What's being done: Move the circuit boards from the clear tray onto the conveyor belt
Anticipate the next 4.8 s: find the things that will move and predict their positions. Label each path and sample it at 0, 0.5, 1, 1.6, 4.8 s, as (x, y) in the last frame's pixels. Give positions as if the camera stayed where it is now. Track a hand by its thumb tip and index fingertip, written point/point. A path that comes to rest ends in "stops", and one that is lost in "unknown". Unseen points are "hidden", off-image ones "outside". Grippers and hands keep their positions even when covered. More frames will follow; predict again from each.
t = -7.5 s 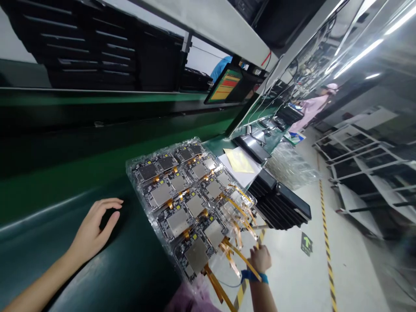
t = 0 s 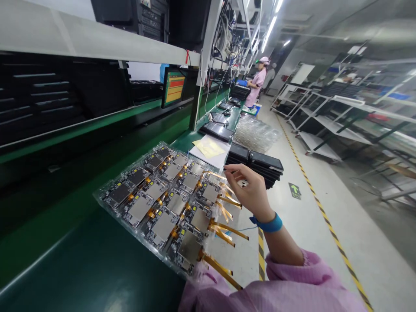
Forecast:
circuit board with orange ribbon cable: hidden hidden (144, 176) (259, 160) hidden
right hand: (229, 172)/(224, 170) (232, 175)/(228, 173) (204, 181)/(201, 177) (271, 154)/(268, 160) unknown

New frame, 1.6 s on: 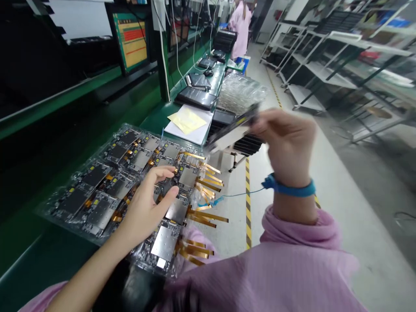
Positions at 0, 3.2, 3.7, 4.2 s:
left hand: (174, 186)/(173, 177) (38, 253)/(48, 226) outside outside

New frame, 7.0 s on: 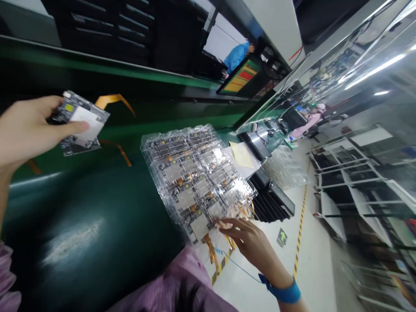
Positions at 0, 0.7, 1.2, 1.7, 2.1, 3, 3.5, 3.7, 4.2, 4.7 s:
circuit board with orange ribbon cable: hidden (154, 180) (259, 148) (170, 145) (169, 147) (165, 146) stops
circuit board with orange ribbon cable: (81, 146) (81, 146) (81, 146) (81, 146) (130, 133) (165, 101) (182, 140) (182, 142) (179, 136) hidden
circuit board with orange ribbon cable: outside outside outside outside outside outside (94, 129) (96, 130) (99, 127) (159, 127)
right hand: (233, 230)/(219, 232) (184, 176)/(181, 172) (275, 137)/(272, 149) (179, 142)/(183, 147) (177, 145)/(179, 141) (188, 116)/(188, 118) (192, 140)/(195, 146) (192, 143)/(196, 148) (183, 135)/(180, 135) (172, 128)/(180, 133)

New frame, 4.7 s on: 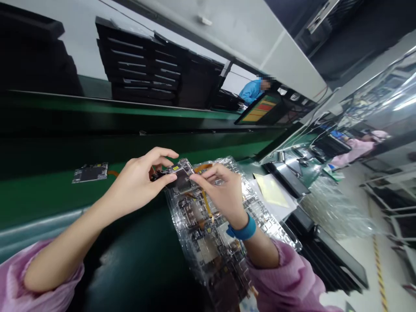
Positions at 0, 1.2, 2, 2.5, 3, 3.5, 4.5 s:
circuit board with orange ribbon cable: (181, 176) (217, 172) stops
circuit board with orange ribbon cable: (90, 172) (118, 170) (185, 184) (237, 164) (232, 171) stops
left hand: (175, 174)/(175, 156) (120, 172)/(115, 161) (177, 184)/(171, 182) (192, 235)/(200, 226) (190, 237)/(196, 229) (190, 236)/(196, 228) (189, 235)/(196, 225)
right hand: (192, 171)/(200, 176) (225, 169)/(228, 169) (197, 180)/(198, 180) (241, 163)/(240, 170) (239, 168)/(238, 174) (234, 168)/(235, 172) (235, 168)/(235, 168)

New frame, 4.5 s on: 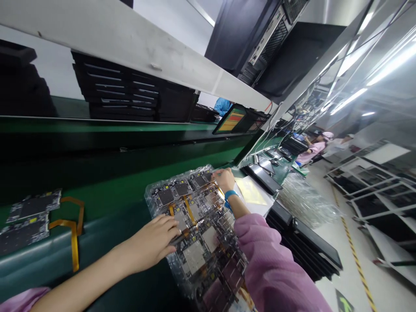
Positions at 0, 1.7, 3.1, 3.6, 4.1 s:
circuit board with orange ribbon cable: (211, 176) (200, 175) stops
circuit board with orange ribbon cable: (36, 205) (140, 234) hidden hidden hidden
circuit board with orange ribbon cable: (23, 234) (23, 234) (115, 176) (139, 184) (185, 198)
left hand: (173, 246)/(180, 235) (158, 232)/(153, 226) (120, 184)/(114, 169) unknown
right hand: (214, 173)/(214, 173) (190, 212)/(186, 202) unknown

